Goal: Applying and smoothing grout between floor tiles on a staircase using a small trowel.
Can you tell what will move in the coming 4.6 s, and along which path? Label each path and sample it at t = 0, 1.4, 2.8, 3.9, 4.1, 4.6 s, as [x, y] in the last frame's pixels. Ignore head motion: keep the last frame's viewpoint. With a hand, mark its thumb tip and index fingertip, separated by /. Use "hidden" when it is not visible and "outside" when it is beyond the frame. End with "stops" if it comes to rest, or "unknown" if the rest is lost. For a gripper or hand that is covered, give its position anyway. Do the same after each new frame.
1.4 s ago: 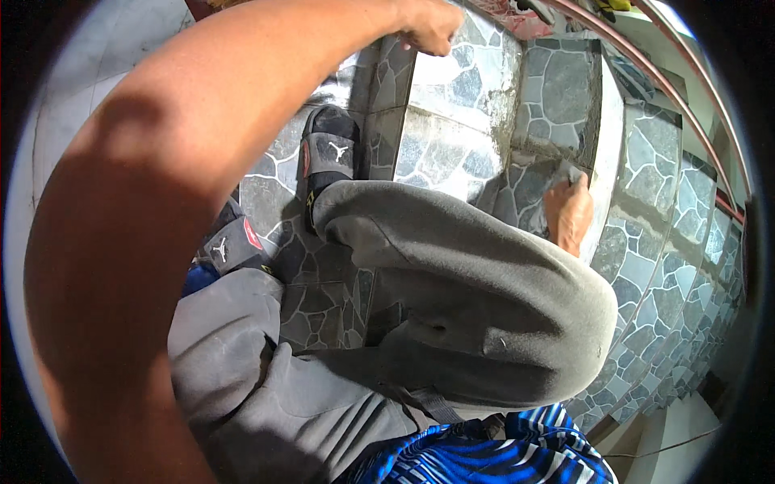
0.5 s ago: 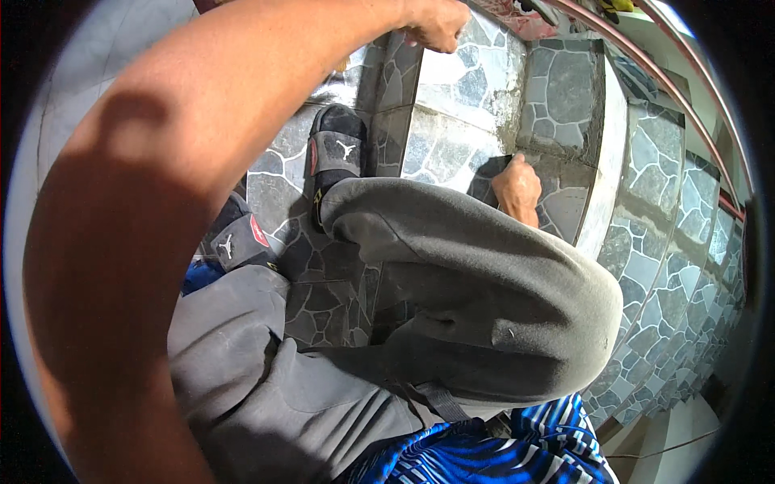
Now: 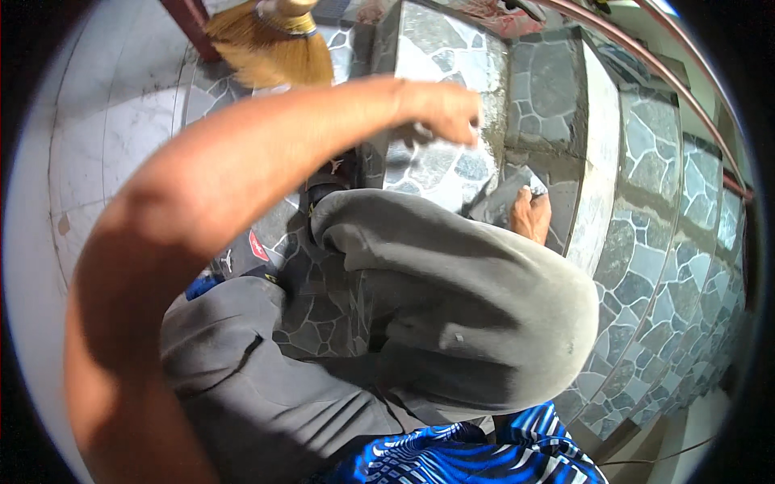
flat metal scraper trowel: [509, 198] [494, 157] [545, 164] [553, 177] [559, 165] [579, 104]
left hand: [477, 147]/[470, 131] [462, 157]/[448, 144] [499, 169]/[545, 152] [535, 182]/[565, 162] [546, 171]/[563, 150] [598, 79]/[588, 94]
right hand: [524, 184]/[523, 186] [498, 143]/[504, 146] [591, 166]/[598, 155] [593, 170]/[598, 156] [596, 170]/[599, 157] [580, 119]/[581, 96]

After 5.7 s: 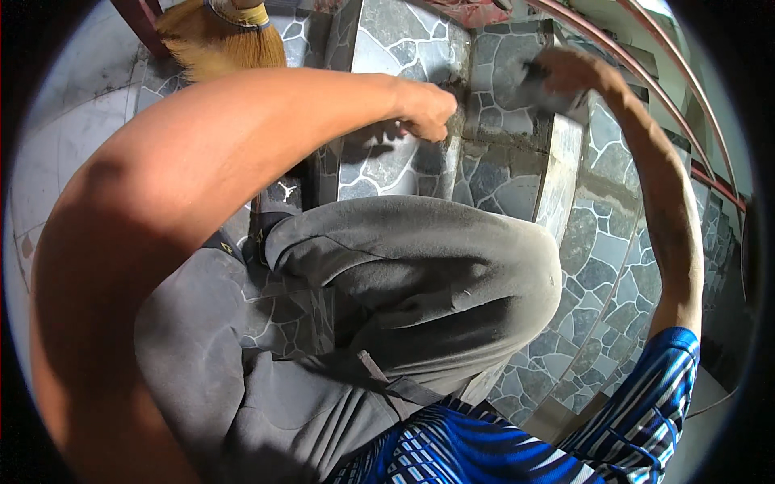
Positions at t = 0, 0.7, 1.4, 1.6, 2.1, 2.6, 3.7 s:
flat metal scraper trowel: [551, 94] [544, 119] [536, 146] [571, 115] [543, 117] [505, 116] [498, 105]
left hand: [440, 133]/[421, 129] [435, 129]/[425, 124] [421, 124]/[400, 128] [405, 126]/[382, 130] [427, 137]/[414, 134] [402, 132]/[385, 138] [426, 130]/[407, 134]
right hand: [547, 80]/[541, 58] [539, 98]/[535, 87] [544, 132]/[553, 121] [569, 101]/[579, 93] [540, 102]/[541, 93] [511, 103]/[501, 84] [500, 91]/[501, 88]

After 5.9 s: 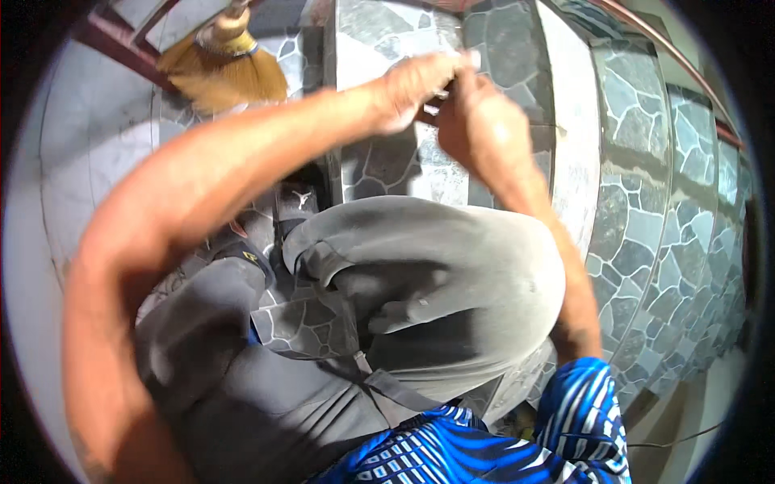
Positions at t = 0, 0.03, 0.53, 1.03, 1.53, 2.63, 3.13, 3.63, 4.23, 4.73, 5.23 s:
flat metal scraper trowel: [451, 87] [481, 102] [460, 146] [464, 139] [469, 135] [474, 134] [500, 132] [532, 133] [473, 133] [514, 136] [501, 117]
left hand: [495, 55]/[497, 83] [506, 79]/[504, 100] [483, 126]/[479, 125] [488, 120]/[472, 114] [495, 121]/[477, 117] [500, 119]/[482, 112] [525, 116]/[507, 109] [556, 112]/[542, 107] [495, 117]/[481, 112] [540, 119]/[521, 109] [534, 105]/[526, 100]
right hand: [489, 93]/[502, 82] [487, 113]/[502, 101] [582, 220]/[591, 203] stops

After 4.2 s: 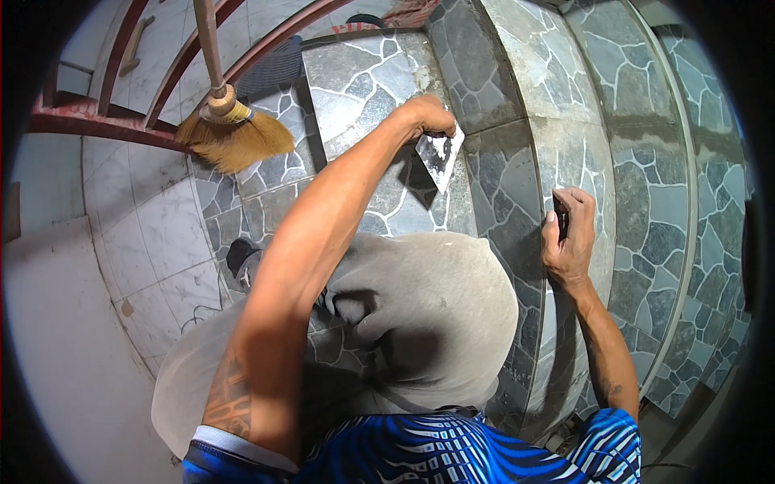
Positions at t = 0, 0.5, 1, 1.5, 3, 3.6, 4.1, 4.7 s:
flat metal scraper trowel: [440, 152] [468, 146] [449, 131] [466, 132] [435, 156] [431, 153] [439, 56] outside
left hand: [455, 130]/[442, 129] [487, 119]/[468, 115] [475, 107]/[470, 104] [491, 111]/[489, 106] [450, 131]/[439, 126] [452, 129]/[436, 124] [451, 33]/[442, 30] outside

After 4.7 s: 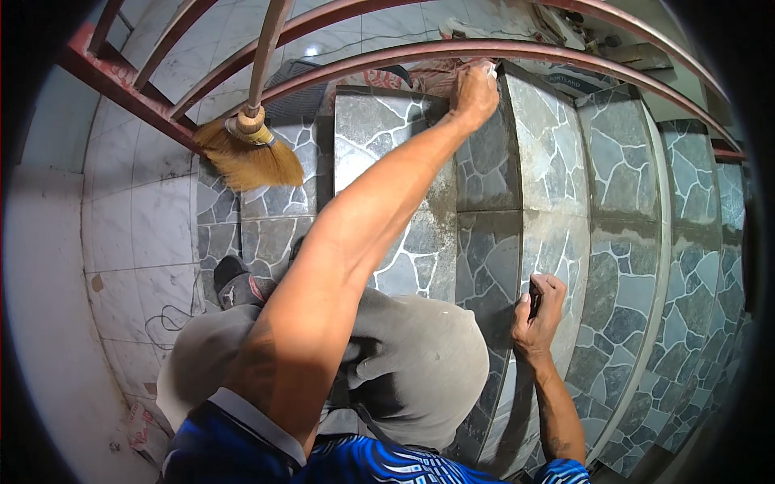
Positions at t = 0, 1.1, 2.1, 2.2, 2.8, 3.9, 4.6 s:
flat metal scraper trowel: [489, 73] [514, 181] hidden hidden [439, 175] [522, 223] [526, 92]
left hand: [494, 73]/[496, 71] [511, 187]/[516, 154] unknown
right hand: [531, 294]/[540, 275] [540, 292]/[542, 279] [395, 341]/[402, 323] [389, 338]/[394, 322] [419, 234]/[449, 201] [497, 231]/[505, 210] [501, 110]/[504, 106]

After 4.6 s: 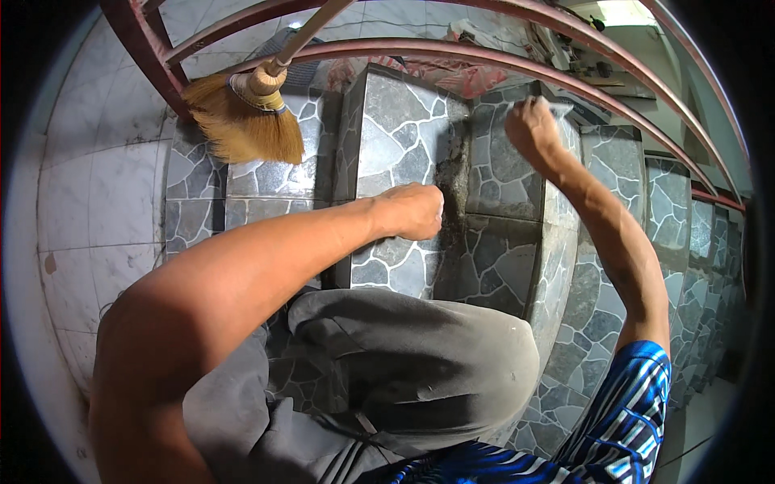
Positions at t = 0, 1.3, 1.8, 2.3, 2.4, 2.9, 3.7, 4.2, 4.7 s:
flat metal scraper trowel: [547, 111] [528, 126] [539, 180] [550, 165] [525, 197] [479, 171] [478, 121] [476, 106] [484, 105]
left hand: [431, 217]/[428, 217] [441, 234]/[441, 234] [442, 251]/[438, 249] [432, 248]/[430, 247] [430, 250]/[426, 249] [407, 256]/[402, 256] [420, 249]/[414, 251] [417, 249]/[412, 248] [433, 260]/[426, 260]
right hand: [520, 121]/[523, 118] [510, 144]/[512, 136] [522, 186]/[524, 176] [518, 178]/[525, 172] [501, 214]/[508, 208] [475, 177]/[483, 174] [481, 105]/[487, 103] [476, 102]/[481, 101] [480, 108]/[487, 106]

